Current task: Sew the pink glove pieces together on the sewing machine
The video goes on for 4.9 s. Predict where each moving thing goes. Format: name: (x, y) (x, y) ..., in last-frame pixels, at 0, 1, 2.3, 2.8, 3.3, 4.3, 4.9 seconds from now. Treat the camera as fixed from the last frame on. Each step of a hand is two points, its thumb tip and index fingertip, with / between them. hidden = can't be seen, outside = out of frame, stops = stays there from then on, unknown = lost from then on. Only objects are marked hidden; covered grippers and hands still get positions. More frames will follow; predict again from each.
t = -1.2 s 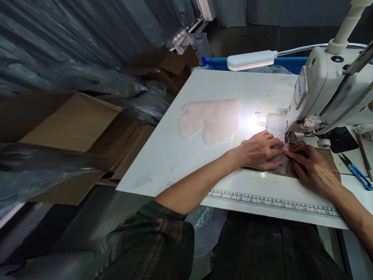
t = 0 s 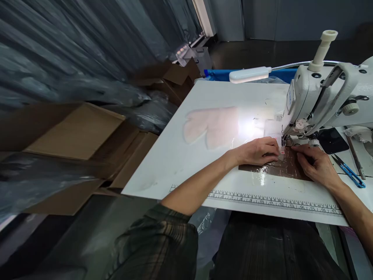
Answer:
sheer pink glove piece: (273, 140) (273, 140) (271, 132) (270, 127) (269, 124) (275, 95) (278, 90)
left hand: (277, 159)/(279, 159) (278, 156)/(276, 160) (276, 159)/(279, 151) (277, 156)/(280, 146) (277, 151)/(280, 141) (275, 94)/(272, 96) (252, 109)/(252, 110)
right hand: (297, 154)/(289, 148) (295, 151)/(288, 150) (287, 157)/(281, 149) (297, 150)/(290, 147) (297, 149)/(295, 146) (298, 154)/(290, 150) (296, 153)/(290, 146)

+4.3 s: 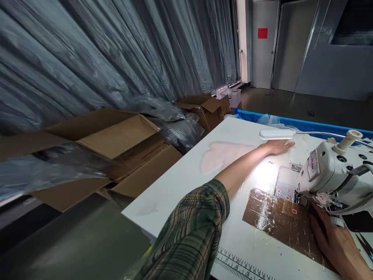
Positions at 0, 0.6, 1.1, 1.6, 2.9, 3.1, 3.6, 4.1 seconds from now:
sheer pink glove piece: hidden hidden hidden hidden (297, 234) (287, 223) (294, 235) (290, 231)
left hand: (294, 143)/(290, 143) (270, 152)/(269, 152) (273, 158)/(271, 157) (272, 161)/(274, 151) (276, 255)/(279, 255) (274, 211)/(274, 207) (283, 225)/(278, 225) (289, 200)/(279, 196)
right hand: (314, 216)/(305, 207) (311, 213)/(305, 200) (313, 211)/(307, 197) (313, 211)/(306, 199) (312, 212)/(306, 201) (311, 211)/(306, 203) (295, 241)/(291, 204) (308, 225)/(295, 218)

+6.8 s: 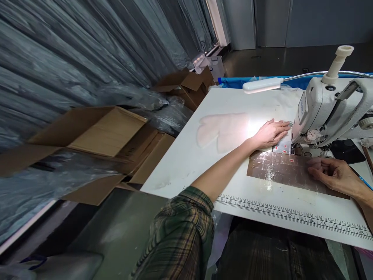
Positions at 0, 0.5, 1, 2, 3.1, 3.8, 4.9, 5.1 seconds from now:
sheer pink glove piece: (297, 165) (304, 165) (300, 171) (280, 164) stops
left hand: (285, 132)/(290, 130) (283, 147)/(289, 149) (281, 158)/(284, 160) (273, 159)/(270, 142) (272, 163)/(271, 146) (272, 165)/(271, 147) (282, 156)/(279, 157) (288, 166)/(286, 164)

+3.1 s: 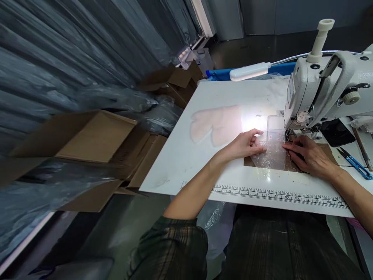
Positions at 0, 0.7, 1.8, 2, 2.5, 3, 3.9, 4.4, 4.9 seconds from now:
left hand: (266, 151)/(265, 136) (267, 153)/(265, 137) (276, 144)/(274, 145) (282, 153)/(281, 151) (283, 147)/(284, 135) (281, 147)/(284, 135) (283, 146)/(284, 136) (281, 155)/(281, 153) (281, 155)/(283, 146)
right hand: (290, 152)/(281, 146) (290, 154)/(282, 150) (291, 162)/(281, 160) (292, 162)/(280, 160) (291, 157)/(283, 150) stops

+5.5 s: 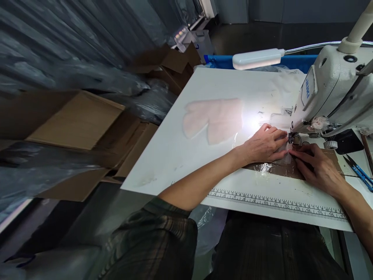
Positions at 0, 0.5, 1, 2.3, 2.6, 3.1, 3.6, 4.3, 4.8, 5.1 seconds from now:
sheer pink glove piece: (280, 145) (283, 139) (282, 139) (283, 141) (282, 141) (280, 139) (279, 133) (279, 126) (279, 123) (278, 121)
left hand: (286, 151)/(286, 141) (281, 161)/(282, 162) (285, 160)/(283, 161) (288, 158)/(282, 158) (288, 160)/(282, 161) (284, 164)/(283, 162) (280, 161)/(284, 156) (281, 157)/(284, 149) (283, 158)/(285, 143) (284, 155)/(284, 141)
right hand: (298, 159)/(288, 152) (307, 152)/(297, 147) (305, 153)/(295, 147) (303, 154)/(296, 151) (299, 157)/(289, 148) (298, 160)/(287, 152) (296, 156)/(287, 146) (296, 156)/(288, 147) (308, 149)/(302, 150) (312, 138)/(311, 152)

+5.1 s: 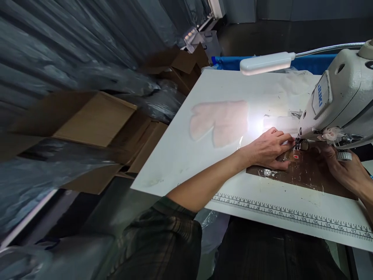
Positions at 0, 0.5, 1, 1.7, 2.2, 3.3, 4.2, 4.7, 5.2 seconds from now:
sheer pink glove piece: (286, 127) (285, 123) (290, 104) (292, 89) stops
sheer pink glove piece: hidden hidden hidden hidden hidden (219, 120) (224, 124) (309, 209) (309, 195)
left hand: (290, 161)/(291, 146) (292, 153)/(296, 134) (296, 104)/(287, 112) (276, 99)/(274, 89) (267, 109)/(268, 112) (232, 126)/(227, 131) (225, 124)/(224, 131) (300, 222)/(288, 204) (305, 200)/(308, 177)
right hand: (321, 145)/(319, 159) (314, 155)/(309, 156) (313, 158)/(303, 153) (312, 157)/(304, 154) (312, 155)/(307, 147) (312, 159)/(306, 149) (310, 162)/(303, 153) unknown

